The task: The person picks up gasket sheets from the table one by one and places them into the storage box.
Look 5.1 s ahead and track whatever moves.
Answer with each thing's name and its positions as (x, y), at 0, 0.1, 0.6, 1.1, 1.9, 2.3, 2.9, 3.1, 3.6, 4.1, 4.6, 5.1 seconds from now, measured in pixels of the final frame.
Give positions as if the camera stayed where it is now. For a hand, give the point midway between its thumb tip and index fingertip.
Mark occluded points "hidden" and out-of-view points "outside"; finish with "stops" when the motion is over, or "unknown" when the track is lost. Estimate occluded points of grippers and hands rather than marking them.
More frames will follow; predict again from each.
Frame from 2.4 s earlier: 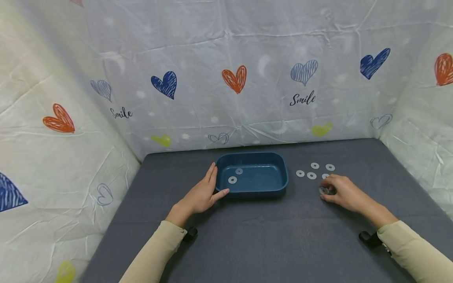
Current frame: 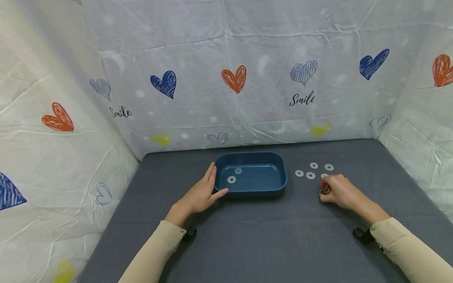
round metal gasket washer: (322, 191) (322, 190) (325, 188) (323, 184) (318, 181) (312, 178) (305, 177) (301, 176) (293, 175) (283, 173) (274, 173) (269, 174)
right hand: (305, 191) (304, 190) (306, 186) (304, 183) (299, 180) (294, 178) (287, 177) (284, 176) (276, 175) (267, 174) (258, 173) (253, 173)

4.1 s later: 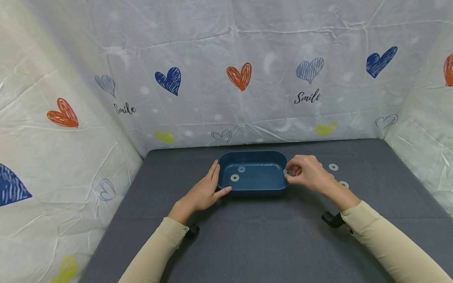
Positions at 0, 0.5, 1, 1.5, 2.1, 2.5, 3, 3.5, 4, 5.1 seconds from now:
round metal gasket washer: (287, 172) (278, 172) (273, 172) (268, 172) (257, 172) (251, 172) (246, 173) stops
right hand: (271, 173) (262, 172) (256, 172) (251, 171) (240, 171) (234, 171) (231, 173) (228, 174) (228, 174) (236, 176)

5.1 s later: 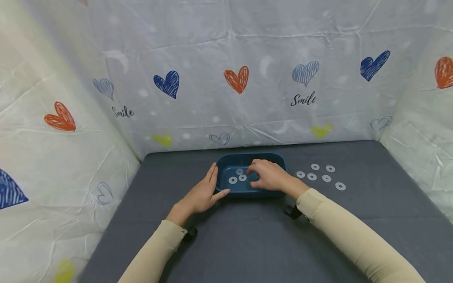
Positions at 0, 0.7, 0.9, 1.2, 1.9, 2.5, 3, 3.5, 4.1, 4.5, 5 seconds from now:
right hand: (234, 178) (247, 182) (253, 184) (263, 185) (293, 186) (313, 185) (320, 185) stops

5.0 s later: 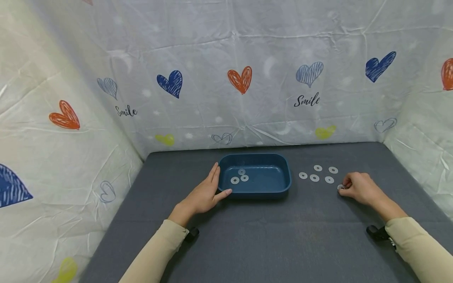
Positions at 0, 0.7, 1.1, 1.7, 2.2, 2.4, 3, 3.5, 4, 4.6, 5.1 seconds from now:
round metal gasket washer: (341, 187) (342, 185) (339, 184) (332, 182) (323, 181) (319, 180) (308, 178) (299, 175) (289, 174) (274, 174) (260, 172)
right hand: (325, 188) (324, 185) (321, 184) (313, 181) (305, 180) (301, 180) (291, 178) (283, 176) (273, 175) (258, 173) (244, 172)

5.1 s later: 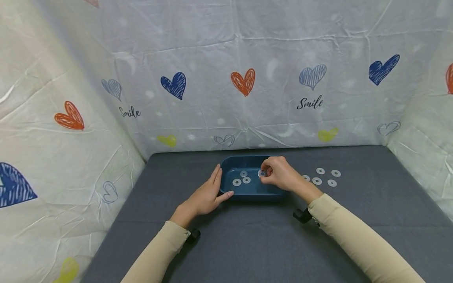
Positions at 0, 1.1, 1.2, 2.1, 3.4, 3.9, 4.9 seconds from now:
round metal gasket washer: (262, 174) (252, 172) stops
right hand: (246, 173) (237, 172) (237, 172) (237, 173) (251, 176) (262, 175) (299, 173)

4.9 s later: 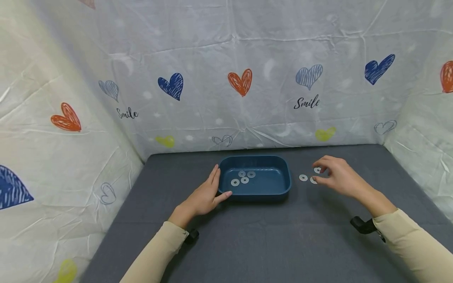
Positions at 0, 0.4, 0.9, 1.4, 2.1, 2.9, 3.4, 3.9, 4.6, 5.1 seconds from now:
round metal gasket washer: (329, 182) (329, 182) (329, 182) (329, 182) (329, 182) (328, 181) (329, 182) (329, 182) (326, 177) (319, 175)
right hand: (296, 173) (307, 175) (311, 176) (312, 178) (312, 178) (310, 180) (310, 181) (310, 181) (307, 177) (301, 175)

